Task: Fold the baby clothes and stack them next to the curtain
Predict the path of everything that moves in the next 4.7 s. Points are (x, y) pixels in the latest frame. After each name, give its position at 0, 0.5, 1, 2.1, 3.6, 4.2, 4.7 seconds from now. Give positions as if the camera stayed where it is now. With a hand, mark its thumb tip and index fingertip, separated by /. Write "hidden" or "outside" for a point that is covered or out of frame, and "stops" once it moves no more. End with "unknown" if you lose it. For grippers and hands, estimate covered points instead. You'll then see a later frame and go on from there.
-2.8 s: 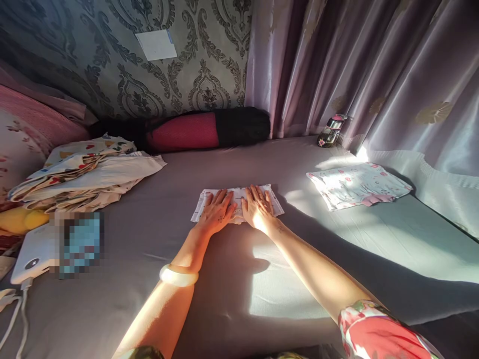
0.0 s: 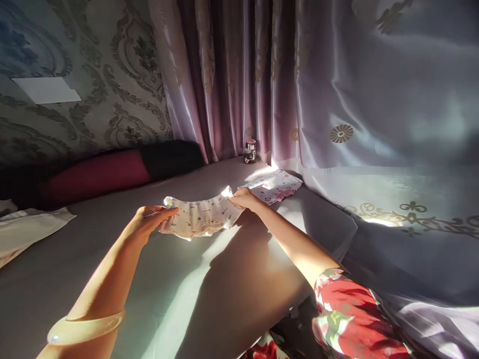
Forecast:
white baby garment with small dotted print: (201, 216) (258, 190) (272, 182) (267, 190) (265, 189) (270, 187) (267, 190)
left hand: (179, 207)/(169, 218) (240, 185)/(237, 189) (260, 180)/(255, 185) unknown
right hand: (232, 201)/(237, 204) (277, 178)/(278, 181) (290, 166)/(290, 164) (281, 176)/(279, 176) (265, 183)/(265, 180) (251, 194)/(247, 187) (269, 185)/(268, 179)

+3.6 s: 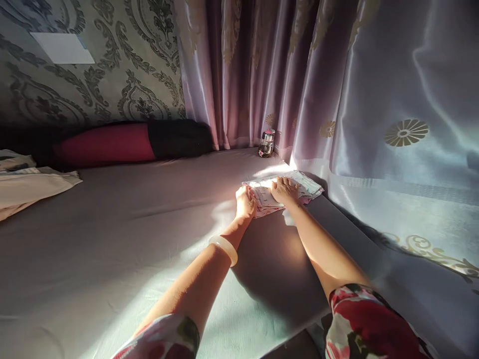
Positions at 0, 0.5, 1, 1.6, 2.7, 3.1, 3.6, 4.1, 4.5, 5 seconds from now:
white baby garment with small dotted print: (274, 190) (284, 188) (279, 191) (274, 189) hidden hidden hidden (267, 189) stops
baby shirt with colorful letter print: (11, 162) (11, 162) (11, 162) (11, 162) (11, 162) (11, 162) outside outside (98, 172) (168, 184)
left hand: (250, 194)/(256, 193) (245, 197)/(247, 188) (262, 197)/(264, 191) (267, 200)/(265, 192) (27, 224)/(38, 220) outside unknown
right hand: (275, 183)/(277, 179) (255, 193)/(253, 183) (279, 186)/(280, 179) (274, 187)/(271, 182) (187, 214)/(176, 196) (173, 232)/(164, 214) (172, 232)/(168, 216) (167, 233)/(168, 217) (160, 218)/(158, 211) (134, 174)/(137, 169)

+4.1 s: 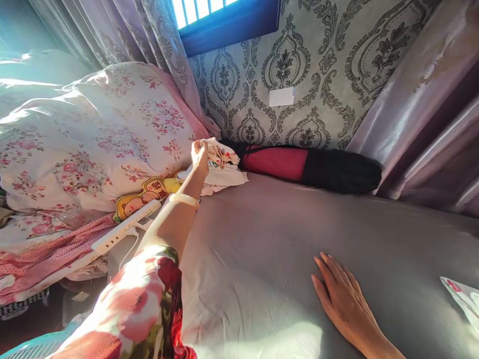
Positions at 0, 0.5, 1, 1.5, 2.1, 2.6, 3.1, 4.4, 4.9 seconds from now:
baby shirt with colorful letter print: (218, 156) (253, 177) (295, 209) (334, 254) (317, 249) (339, 251) (346, 252) (300, 219) (316, 173)
left hand: (206, 136)/(205, 143) (236, 149)/(236, 158) (270, 169)/(268, 177) (294, 198)/(286, 196) (304, 204)/(303, 204) (303, 201)/(307, 209) (325, 227)/(322, 220) (255, 152)/(254, 158) (276, 107)/(278, 115)
right hand: (315, 281)/(313, 259) (314, 260)/(307, 247) (329, 217)/(324, 209) (388, 249)/(385, 247) (352, 216)/(340, 205) (388, 215)/(381, 218) (410, 220)/(398, 218) outside outside

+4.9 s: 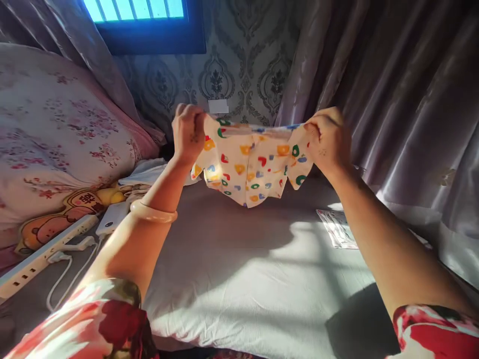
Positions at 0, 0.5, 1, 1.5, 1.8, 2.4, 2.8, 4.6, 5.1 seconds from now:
baby shirt with colorful letter print: (251, 163) (259, 165) (252, 160) (241, 184) (244, 215) (247, 231) stops
left hand: (206, 112)/(210, 118) (214, 118)/(216, 121) (206, 119)/(206, 122) (142, 93)/(154, 88) (198, 143)/(201, 141) (221, 181)/(223, 179) (226, 184)/(228, 182) (213, 185)/(207, 187) (208, 188)/(207, 188)
right hand: (306, 121)/(300, 126) (301, 125)/(297, 128) (313, 127)/(305, 126) (337, 111)/(326, 110) (296, 148)/(294, 146) (276, 182)/(274, 184) (272, 185)/(269, 186) (286, 195)/(288, 196) (289, 194)/(288, 194)

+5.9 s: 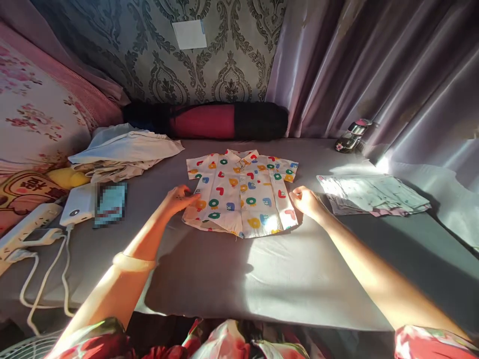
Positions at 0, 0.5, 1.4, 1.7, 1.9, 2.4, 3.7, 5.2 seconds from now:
left hand: (200, 194)/(191, 196) (198, 209)/(191, 202) (238, 226)/(241, 210) (251, 177)/(255, 174) (258, 169)/(263, 165) (262, 163)/(260, 159) (289, 170)/(290, 170) unknown
right hand: (290, 194)/(292, 194) (290, 211)/(291, 203) (248, 209)/(246, 195) (257, 201)/(257, 188) (255, 203)/(259, 190) (255, 202)/(258, 190) (293, 192)/(290, 197) (273, 199)/(269, 201)

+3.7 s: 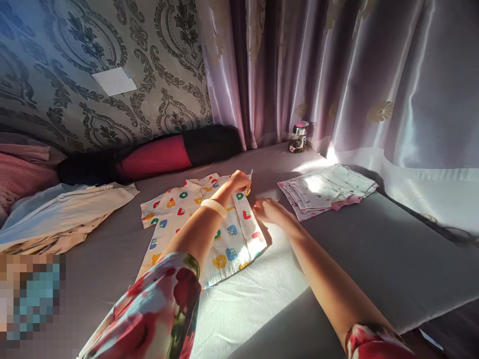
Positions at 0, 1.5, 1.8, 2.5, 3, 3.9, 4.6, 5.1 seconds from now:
right hand: (254, 209)/(254, 214) (237, 223)/(235, 225) (220, 204)/(219, 201) (219, 188)/(219, 183) (223, 181)/(221, 181) (219, 179)/(217, 178) (207, 189)/(213, 180) (205, 188)/(211, 181)

